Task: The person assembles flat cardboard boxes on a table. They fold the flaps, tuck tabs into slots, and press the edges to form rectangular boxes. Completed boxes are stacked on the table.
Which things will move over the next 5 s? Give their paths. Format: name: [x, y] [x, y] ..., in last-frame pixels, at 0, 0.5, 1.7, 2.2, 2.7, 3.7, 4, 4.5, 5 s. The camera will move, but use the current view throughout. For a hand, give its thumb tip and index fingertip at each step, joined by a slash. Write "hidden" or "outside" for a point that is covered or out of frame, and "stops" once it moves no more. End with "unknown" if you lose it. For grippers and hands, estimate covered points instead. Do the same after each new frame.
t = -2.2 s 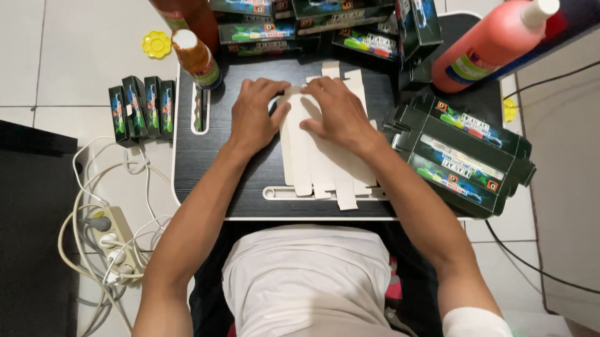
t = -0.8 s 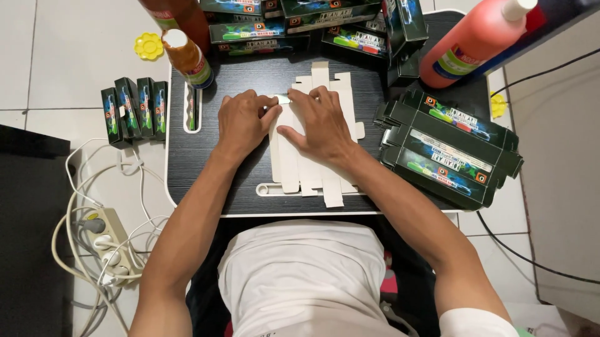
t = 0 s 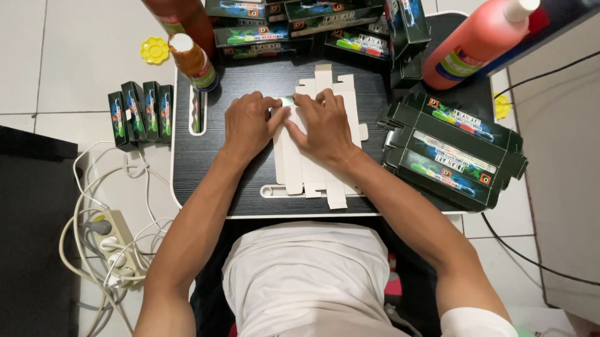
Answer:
flat cardboard box blank, white inside and printed dark green outside: [318, 140] [310, 140] [314, 154] [312, 153] [314, 152] [313, 152] [312, 154] [307, 154] [303, 153]
left hand: [283, 108]/[276, 106] [268, 94]/[264, 98] [289, 117]/[290, 117] [289, 114]/[284, 117] [288, 115]/[283, 117] [286, 114]/[283, 116] [293, 122]/[287, 109] [286, 108]/[278, 110] [275, 114]/[286, 95]
right hand: [289, 119]/[294, 101] [297, 124]/[303, 97] [295, 123]/[297, 113] [295, 122]/[290, 117] [293, 127]/[300, 112] [286, 130]/[300, 111] [289, 129]/[302, 96] stops

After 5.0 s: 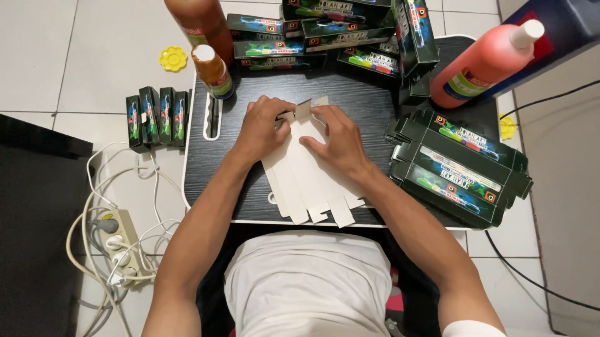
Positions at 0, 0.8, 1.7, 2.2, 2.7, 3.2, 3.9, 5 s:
left hand: [284, 126]/[296, 109] [285, 120]/[297, 116] [298, 127]/[289, 123] [298, 127]/[288, 124] [298, 127]/[288, 124] [297, 128]/[289, 111] [305, 153]/[306, 120] [301, 125]/[305, 123]
right hand: [304, 137]/[312, 110] [311, 133]/[309, 122] [298, 139]/[301, 128] [295, 142]/[308, 125] [290, 145]/[301, 122] [301, 138]/[312, 124] [320, 121]/[336, 91] [328, 124]/[322, 125]

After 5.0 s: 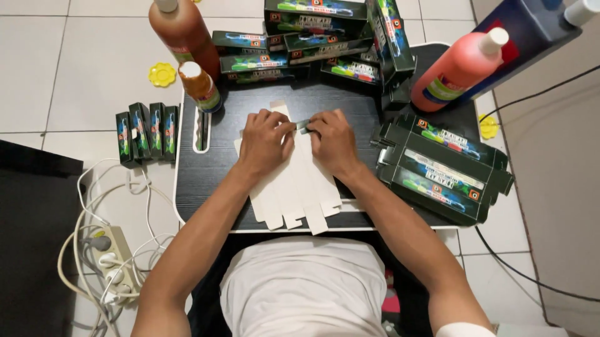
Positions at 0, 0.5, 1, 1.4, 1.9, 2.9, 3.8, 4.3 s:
flat cardboard box blank, white inside and printed dark green outside: [292, 170] [294, 168] [292, 167] [293, 167] [292, 166] [297, 149] [298, 173] [295, 165]
left hand: [289, 131]/[293, 129] [291, 132]/[290, 132] [290, 131]/[288, 134] [289, 131]/[290, 132] [287, 129]/[289, 128] [262, 108]/[252, 94] [266, 129]/[270, 126] [294, 115]/[295, 100]
right hand: [315, 128]/[309, 130] [304, 136]/[300, 124] [298, 134]/[305, 119] [305, 135]/[299, 121] [316, 129]/[312, 119] [340, 106]/[350, 90] [322, 115]/[311, 115] [311, 139]/[318, 116]

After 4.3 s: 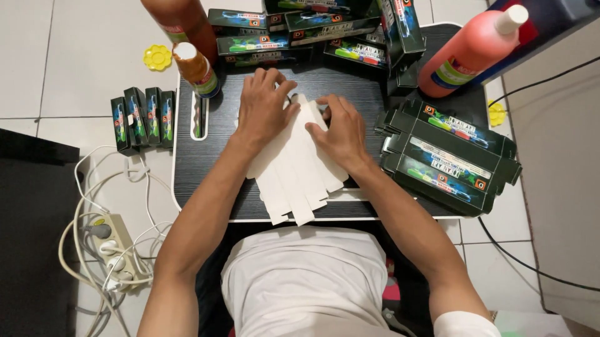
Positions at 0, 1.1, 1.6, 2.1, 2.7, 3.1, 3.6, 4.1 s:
left hand: [294, 102]/[295, 86] [303, 116]/[302, 106] [306, 117]/[302, 110] [305, 115]/[301, 110] [305, 114]/[301, 112] [303, 110]/[299, 112] [300, 115]/[294, 86] [291, 105]/[295, 86]
right hand: [312, 127]/[319, 104] [313, 117]/[315, 98] [312, 119]/[299, 102] [311, 119]/[309, 106] [307, 121]/[303, 106] [309, 116]/[313, 102] [307, 121]/[312, 108] [307, 119]/[307, 108]

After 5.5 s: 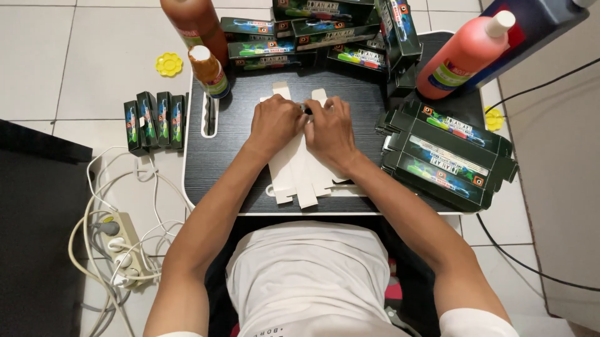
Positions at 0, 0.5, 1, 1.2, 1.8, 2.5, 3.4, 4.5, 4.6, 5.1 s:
left hand: [301, 110]/[295, 118] [299, 106]/[297, 114] [299, 116]/[296, 112] [301, 115]/[292, 94] [289, 94]/[290, 89] [292, 112]/[291, 105] [292, 115]/[287, 109] [281, 113]/[279, 108] [283, 116]/[280, 108] [280, 118]/[279, 114]
right hand: [311, 119]/[304, 106] [306, 124]/[296, 107] [311, 119]/[308, 108] [312, 119]/[311, 105] [304, 120]/[305, 107] [307, 115]/[308, 99] [304, 123]/[298, 103] [299, 127]/[304, 120] [298, 125]/[300, 114] [296, 126]/[296, 108]

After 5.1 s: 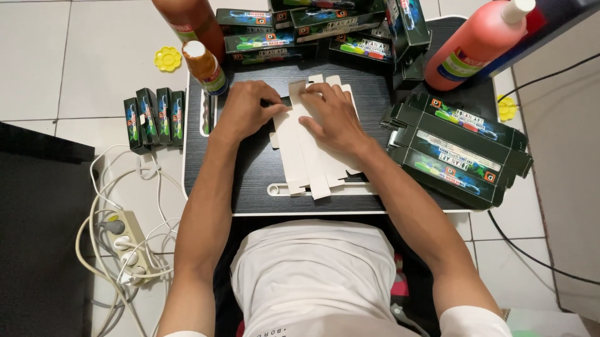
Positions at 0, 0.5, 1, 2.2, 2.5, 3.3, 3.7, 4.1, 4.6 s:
flat cardboard box blank, white inside and printed dark green outside: [314, 135] [317, 133] [315, 132] [330, 124] [328, 128] [318, 138] [314, 141] [305, 145] [307, 140]
left hand: [282, 110]/[281, 105] [296, 117]/[286, 111] [296, 119]/[276, 115] [301, 88]/[294, 61] [297, 87]/[267, 62] [287, 93]/[263, 70] [291, 98]/[266, 69] [286, 105]/[281, 87] [280, 113]/[285, 101]
right hand: [300, 118]/[299, 99] [309, 119]/[289, 103] [307, 119]/[291, 98] [346, 119]/[310, 85] [362, 101]/[329, 60] [336, 112]/[359, 55] [337, 110]/[356, 67] [317, 111]/[329, 87] [306, 124]/[321, 105]

